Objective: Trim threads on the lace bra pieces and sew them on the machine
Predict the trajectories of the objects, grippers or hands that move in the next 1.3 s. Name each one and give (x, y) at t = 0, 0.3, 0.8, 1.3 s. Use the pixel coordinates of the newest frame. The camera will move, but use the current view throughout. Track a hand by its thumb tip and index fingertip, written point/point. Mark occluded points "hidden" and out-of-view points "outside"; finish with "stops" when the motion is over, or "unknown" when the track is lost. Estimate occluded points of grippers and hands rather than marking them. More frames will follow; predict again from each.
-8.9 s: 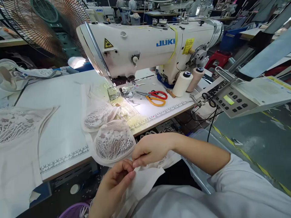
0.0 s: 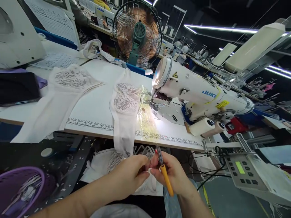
red and orange scissors: (163, 170) (163, 172) (160, 179) (158, 185)
white lace bra: (136, 176) (140, 174) (133, 184) (133, 183)
left hand: (146, 173)/(145, 175) (151, 168)/(145, 178) (146, 170)/(139, 175) (144, 168)/(139, 171)

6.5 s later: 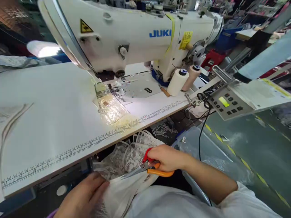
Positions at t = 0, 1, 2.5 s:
red and orange scissors: (149, 166) (150, 155) (163, 174)
white lace bra: (125, 182) (140, 171) (135, 171)
left hand: (107, 180)/(105, 189) (150, 166)/(146, 172) (138, 162)/(136, 167)
right hand: (153, 167)/(153, 167) (153, 161)/(155, 156) (155, 195)/(165, 175)

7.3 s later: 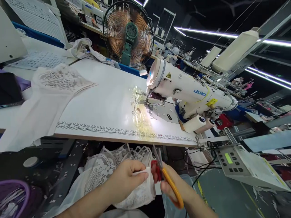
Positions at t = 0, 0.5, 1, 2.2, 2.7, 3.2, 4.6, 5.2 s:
red and orange scissors: (163, 173) (160, 180) (157, 187) hidden (182, 154) (162, 111) (167, 113) (167, 113)
white lace bra: (136, 188) (135, 186) (130, 186) hidden (113, 179) stops
stack of lace bra panels: (48, 97) (48, 97) (48, 97) (48, 97) (48, 97) (47, 93) (110, 174) (105, 187)
left hand: (150, 176)/(142, 182) (148, 173)/(143, 179) (145, 171)/(140, 176) unknown

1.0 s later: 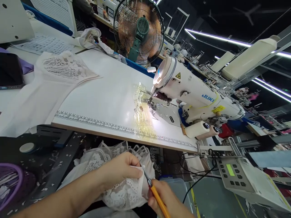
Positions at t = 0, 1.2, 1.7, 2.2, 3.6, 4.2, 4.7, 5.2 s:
red and orange scissors: (153, 191) hidden (182, 159) (165, 112) (169, 114) stops
white lace bra: (125, 188) hidden (108, 178) stops
stack of lace bra panels: (50, 84) (50, 84) (50, 84) (49, 79) (106, 172) (98, 185) (108, 191) (124, 103)

